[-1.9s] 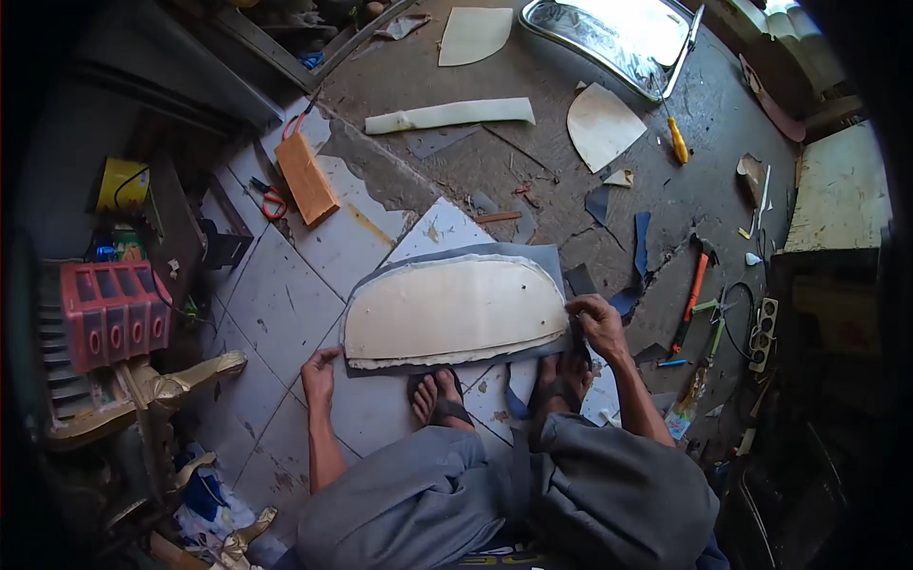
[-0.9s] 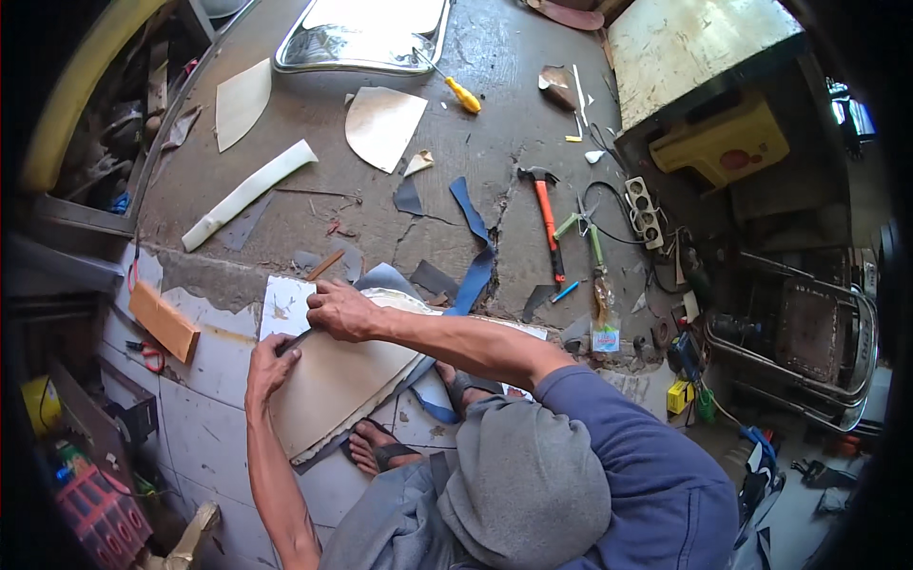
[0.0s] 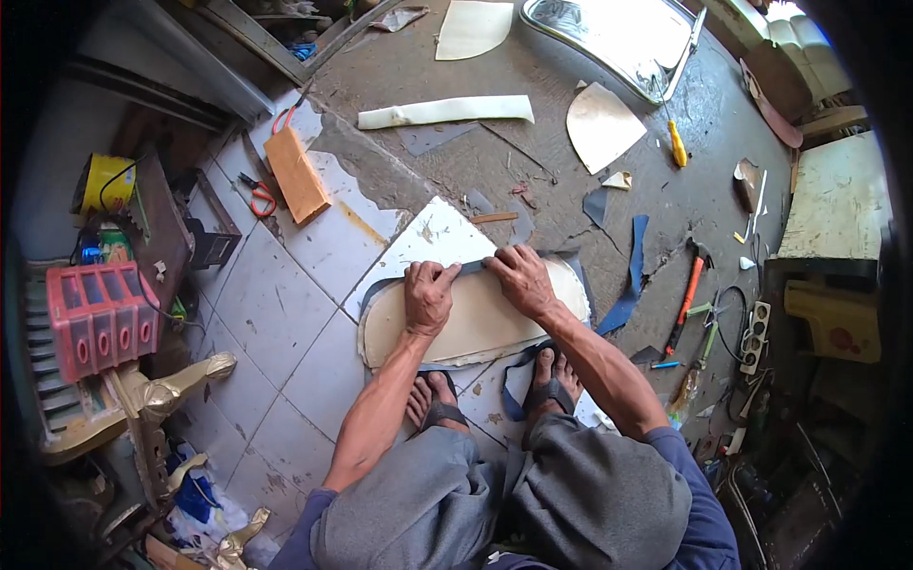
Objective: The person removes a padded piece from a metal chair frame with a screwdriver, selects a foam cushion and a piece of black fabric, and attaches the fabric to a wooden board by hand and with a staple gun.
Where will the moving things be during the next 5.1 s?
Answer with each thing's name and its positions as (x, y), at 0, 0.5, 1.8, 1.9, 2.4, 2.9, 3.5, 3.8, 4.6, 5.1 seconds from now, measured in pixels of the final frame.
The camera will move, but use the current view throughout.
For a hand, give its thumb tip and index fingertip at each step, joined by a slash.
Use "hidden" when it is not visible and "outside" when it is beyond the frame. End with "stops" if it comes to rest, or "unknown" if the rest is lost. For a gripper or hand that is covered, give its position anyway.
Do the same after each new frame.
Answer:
foam-padded wooden board: (474, 321) (469, 321) (507, 263) (518, 262) (589, 277) (574, 303) (575, 302) (571, 306) (562, 275) (530, 221)
black fabric piece: (472, 268) (475, 273) (511, 192) (523, 188) (618, 218) (608, 238) (611, 238) (614, 236) (554, 215) (496, 159)
blue pneumatic staple gun: hidden hidden (687, 476) (687, 463) (739, 379) (644, 298) (637, 299) (632, 299) (674, 350) (672, 354)
left hand: (448, 278)/(458, 265) (471, 247)/(459, 256) (468, 234)/(465, 228) (489, 225)/(485, 219) (587, 234)/(576, 228) (585, 268)/(572, 256) (584, 273)/(571, 256) (584, 270)/(569, 259) (543, 249)/(539, 239) (499, 198)/(494, 187)
right hand: (501, 274)/(491, 261) (505, 291)/(492, 272) (680, 482)/(702, 479) (679, 476)/(700, 468) (717, 389)/(718, 390) (621, 318)/(624, 316) (619, 319)/(622, 313) (615, 317)/(618, 308) (668, 373)/(685, 352) (586, 446)/(594, 438)

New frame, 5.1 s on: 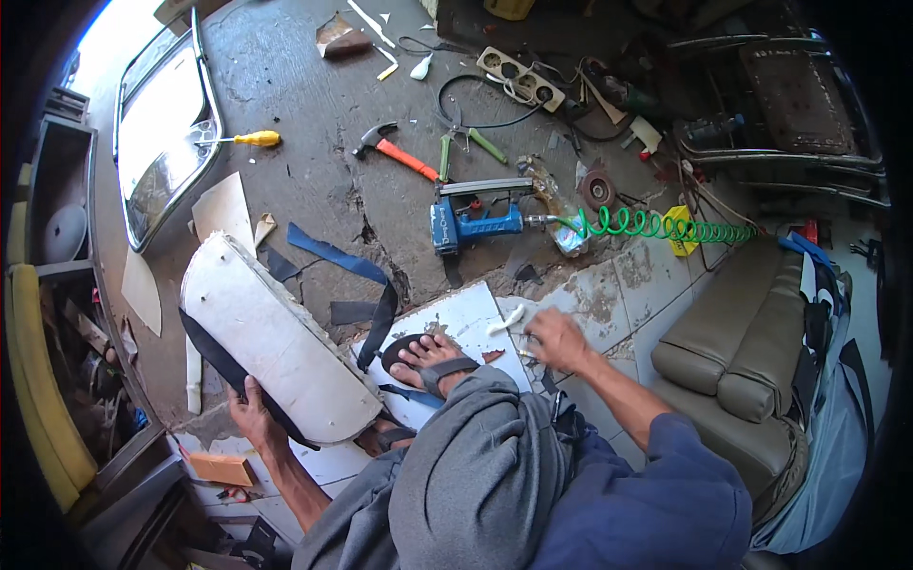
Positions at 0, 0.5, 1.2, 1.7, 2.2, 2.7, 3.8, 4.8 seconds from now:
foam-padded wooden board: (278, 342) (277, 314) (186, 253) (222, 212) (249, 202) (316, 148) (382, 139) (408, 129)
black fabric piece: (221, 363) (217, 332) (116, 264) (130, 204) (180, 153) (227, 116) (301, 100) (393, 67)
cream power strip: (521, 80) (521, 80) (527, 80) (626, 140) (607, 143) (607, 143) (607, 143) (648, 177)
white electrical plug with cord: hidden hidden (687, 170) (687, 170) (686, 173) (685, 165) (669, 179) (684, 182)
left hand: (247, 374)/(245, 365) (239, 359)/(238, 347) (155, 301)/(141, 291) (185, 229)/(168, 207) (212, 195)/(186, 180) (290, 122)/(266, 111) (393, 102)/(375, 97) (636, 216)/(631, 187)
right hand: (536, 342)/(532, 329) (587, 346)/(593, 343) (551, 121)/(560, 98) (630, 183)/(642, 161) (688, 179)/(692, 179) (684, 172)/(695, 164) (681, 185)/(684, 183) (693, 196)/(696, 176)

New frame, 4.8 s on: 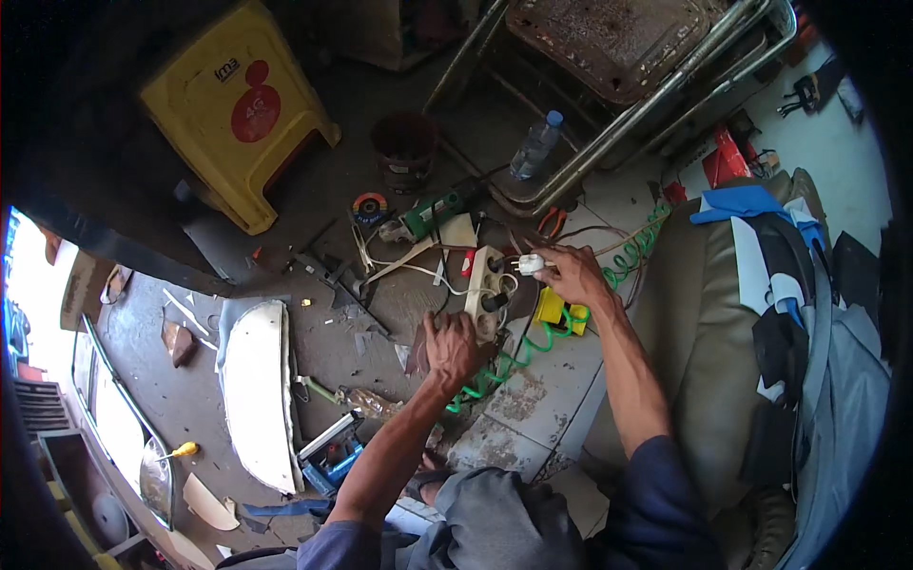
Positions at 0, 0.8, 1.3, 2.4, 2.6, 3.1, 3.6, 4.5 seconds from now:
cream power strip: (485, 292) (513, 282) (514, 282) (512, 281) (514, 283) (517, 277) (517, 273) (519, 267)
left hand: (491, 347)/(470, 320) (528, 326)/(524, 328) (524, 323)/(522, 326) (533, 321)/(530, 324) (533, 324)/(532, 326) (540, 317)/(536, 321) (543, 300)/(541, 287) (491, 348)/(487, 342)
right hand: (545, 278)/(538, 249) (523, 270)/(536, 266) (524, 272)/(541, 267) (520, 270)/(536, 266) (521, 275)/(538, 270) (521, 271)/(536, 264) (524, 271)/(540, 261) (533, 263)/(544, 254)

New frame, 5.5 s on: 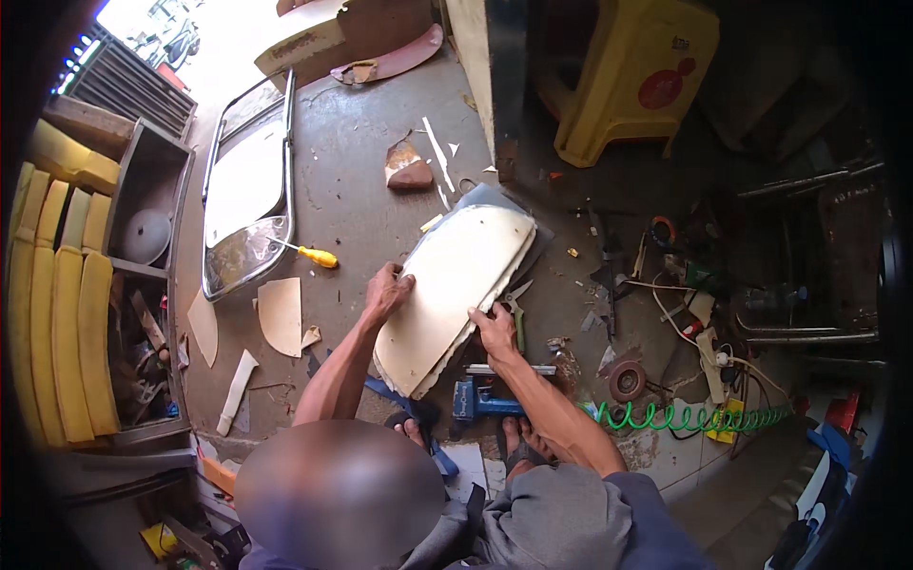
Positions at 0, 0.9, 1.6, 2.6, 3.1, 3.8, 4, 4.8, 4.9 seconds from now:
foam-padded wooden board: (454, 296) (418, 335) (537, 408) hidden hidden (439, 377) (435, 380) (438, 328) (440, 329)
black fabric piece: (492, 199) (431, 306) (451, 373) (463, 375) (463, 373) (429, 348) (431, 346) (452, 314) (446, 317)
left hand: (409, 277)/(396, 271) (409, 357)/(417, 321) (353, 393)/(336, 387) (349, 373)/(348, 370) (357, 379)/(353, 378) (329, 352)/(328, 347) (328, 354)/(328, 350) (430, 320)/(436, 297) (431, 324)/(436, 299)
right hand: (467, 310)/(473, 306) (450, 347)/(432, 335) (562, 360)/(577, 343) (582, 396)/(588, 398) (576, 384)/(583, 384) (517, 343)/(519, 309) (484, 371)/(462, 352) (483, 315)/(458, 296) (482, 320)/(455, 301)

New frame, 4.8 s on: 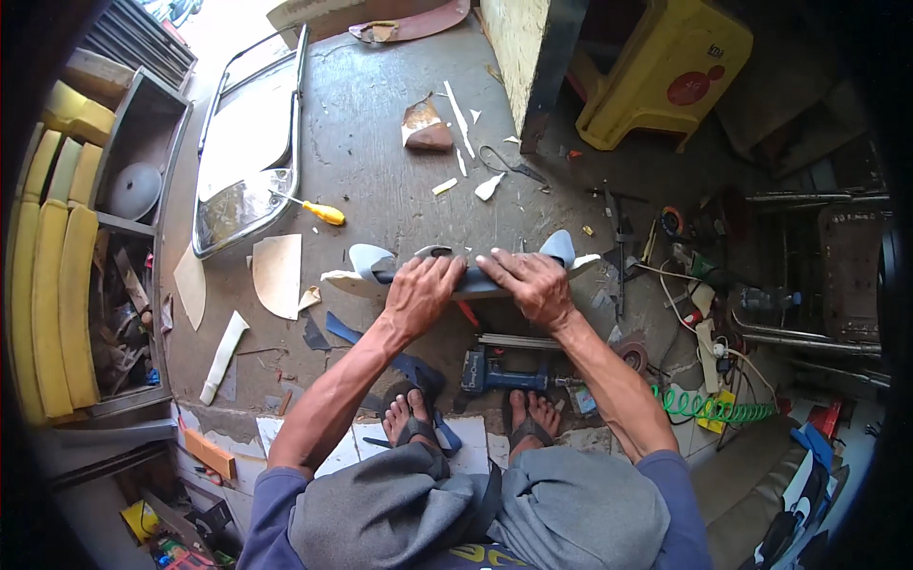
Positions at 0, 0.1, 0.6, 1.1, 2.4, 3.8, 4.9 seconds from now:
foam-padded wooden board: (464, 291) (471, 292) (472, 275) (471, 281) (485, 275) (490, 303) (474, 316)
black fabric piece: (471, 279) (465, 282) (453, 247) (461, 245) (443, 245) (460, 277) (454, 284)
blue pneumatic staple gun: (502, 369) (502, 369) (497, 368) (495, 377) (495, 346) (486, 327) (487, 341)
left hand: (450, 284)/(459, 260) (452, 288)/(460, 262) (427, 277)/(428, 253) (435, 280)/(433, 255) (430, 276)/(421, 271) (447, 321)/(443, 305) (442, 333)/(438, 303)
right hand: (508, 282)/(485, 260) (505, 287)/(481, 265) (506, 385)/(494, 351) (475, 314)/(472, 287) (507, 367)/(507, 337) (490, 347)/(490, 326) (496, 359)/(496, 336)

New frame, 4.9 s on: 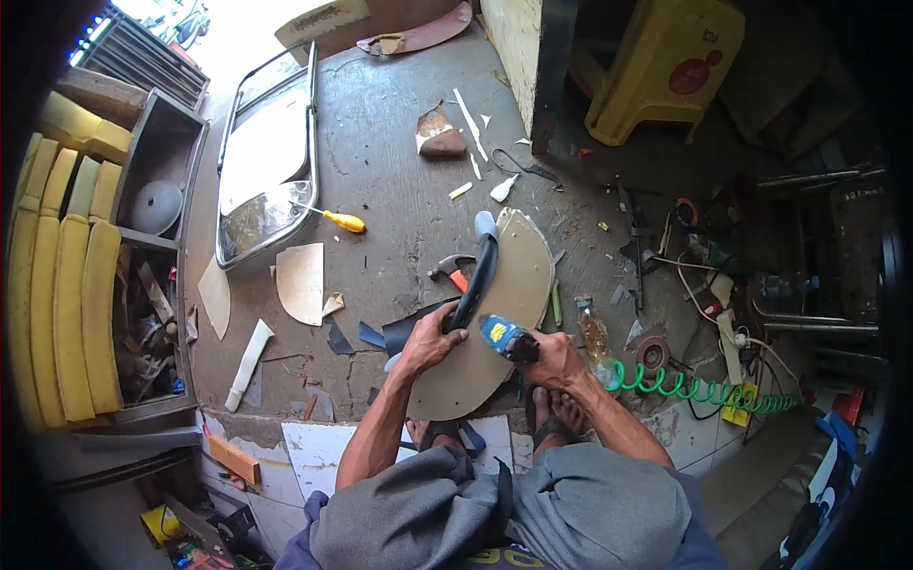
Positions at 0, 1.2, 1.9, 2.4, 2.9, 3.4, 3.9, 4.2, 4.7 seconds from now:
foam-padded wooden board: (492, 306) (585, 317) (560, 311) (542, 306) (542, 306) (542, 306) (463, 312) (464, 314) hidden
black fabric piece: (476, 285) (480, 345) (472, 340) (469, 344) (463, 343) (470, 347) (475, 354) stops
blue pneumatic staple gun: (509, 339) (640, 332) stops
left hand: (466, 334)/(462, 304) (386, 366)/(363, 350) (370, 359)/(365, 358) (378, 375)/(367, 373) (367, 380)/(361, 375) (367, 371)/(354, 360) (463, 329)/(453, 303) (462, 324)/(453, 311) (461, 315)/(452, 315)
right hand: (519, 357)/(519, 334) (578, 362)/(596, 342) (580, 335)/(591, 336) (583, 361)/(591, 354) (583, 344)/(587, 345) (589, 345)/(595, 332) (496, 323)/(499, 302) (498, 319)/(503, 304) (501, 313)/(509, 315)

